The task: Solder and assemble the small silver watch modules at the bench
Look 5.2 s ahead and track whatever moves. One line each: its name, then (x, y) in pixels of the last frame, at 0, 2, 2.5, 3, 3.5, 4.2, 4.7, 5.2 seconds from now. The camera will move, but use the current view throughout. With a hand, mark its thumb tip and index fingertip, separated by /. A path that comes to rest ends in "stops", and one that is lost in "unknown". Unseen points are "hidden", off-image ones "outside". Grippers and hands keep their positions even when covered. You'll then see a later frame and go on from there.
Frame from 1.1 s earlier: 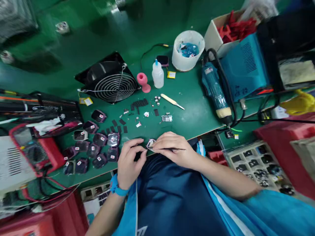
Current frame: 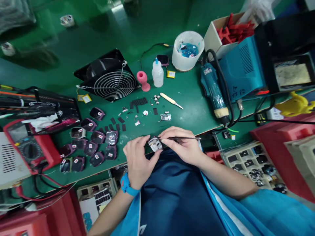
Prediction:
small silver watch module: (155, 144) (148, 141) (149, 142) (149, 141) (149, 142) (149, 142) (149, 142) (147, 139)
black tweezers: (179, 138) (185, 117) stops
left hand: (159, 148)/(149, 137) (151, 146)/(154, 140) (149, 147)/(157, 139) (149, 147)/(156, 140) (148, 147)/(154, 140) (149, 147)/(154, 140) (148, 148)/(153, 142) (146, 146)/(150, 139)
right hand: (163, 140)/(161, 142) (161, 149)/(166, 152) (155, 136)/(157, 138) (158, 134)/(157, 137) (152, 134)/(153, 137) (150, 133)/(155, 136) unknown

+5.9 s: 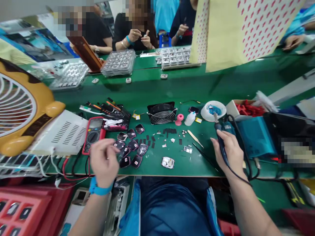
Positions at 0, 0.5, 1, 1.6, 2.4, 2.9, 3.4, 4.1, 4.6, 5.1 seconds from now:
dark blue soldering iron: (220, 136) (231, 150) (198, 160) (196, 170) (213, 167) (207, 165) (203, 161) stops
thin solder wire: hidden hidden (172, 185) (170, 175) (168, 165) (172, 160) stops
right hand: (213, 140)/(216, 131) (217, 157)/(213, 152) (191, 181)/(184, 175) (191, 187)/(186, 187) (215, 176)/(217, 170) (208, 168)/(214, 168) (206, 162)/(213, 166) (204, 158)/(212, 168) stops

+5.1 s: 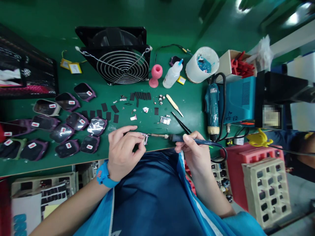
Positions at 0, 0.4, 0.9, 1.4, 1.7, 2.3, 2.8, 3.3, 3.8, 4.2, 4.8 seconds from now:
dark blue soldering iron: (181, 139) (181, 139) (201, 122) (210, 101) (195, 137) (183, 139) stops
right hand: (183, 135)/(188, 142) (183, 135)/(188, 142) (211, 120)/(207, 121) (201, 108)/(206, 100) (199, 138)/(205, 138) (185, 135)/(189, 141) stops

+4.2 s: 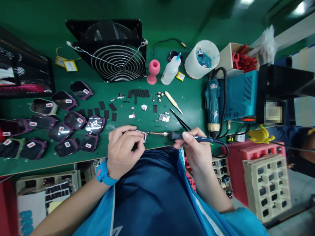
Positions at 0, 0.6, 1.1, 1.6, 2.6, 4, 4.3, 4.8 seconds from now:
dark blue soldering iron: (181, 136) (181, 136) (181, 136) (218, 93) (180, 134) stops
right hand: (183, 133)/(187, 138) (184, 132)/(188, 138) (182, 133)/(187, 138) (210, 101)/(212, 93) (180, 133)/(188, 135) stops

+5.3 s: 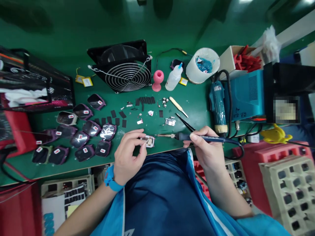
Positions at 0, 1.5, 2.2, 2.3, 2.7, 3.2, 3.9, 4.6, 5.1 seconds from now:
dark blue soldering iron: (188, 137) (186, 137) (188, 137) (188, 137) (187, 137) (187, 137) (223, 96) (197, 136) (189, 138)
left hand: (143, 143)/(145, 146) (146, 142)/(149, 145) (142, 141)/(145, 141) (144, 141)/(146, 143) (147, 142)/(149, 145) (147, 142)/(150, 145) (141, 140)/(141, 140) (147, 143)/(151, 147) (147, 144)/(151, 147)
right hand: (189, 135)/(195, 138) (188, 134)/(194, 139) (190, 133)/(196, 138) (190, 133)/(196, 139) (189, 133)/(195, 139) (189, 133)/(195, 138) (214, 102)/(216, 93) (197, 136)/(202, 133) (190, 136)/(194, 139)

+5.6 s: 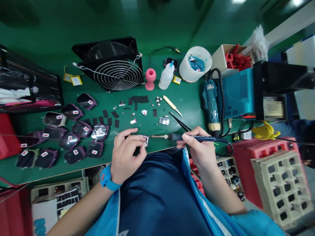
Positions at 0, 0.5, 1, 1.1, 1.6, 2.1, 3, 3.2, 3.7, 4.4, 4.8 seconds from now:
dark blue soldering iron: (181, 138) (181, 137) (182, 137) (182, 137) (182, 137) (182, 137) (181, 137) (183, 136) (182, 136) (182, 137) (192, 125)
right hand: (182, 135)/(187, 138) (182, 134)/(188, 138) (183, 135)/(188, 138) (183, 135)/(188, 138) (183, 135)/(188, 138) (183, 134)/(189, 138) (183, 134)/(188, 138) (185, 132)/(190, 138) (184, 131)/(189, 139) (182, 131)/(188, 139) (198, 121)/(199, 126)

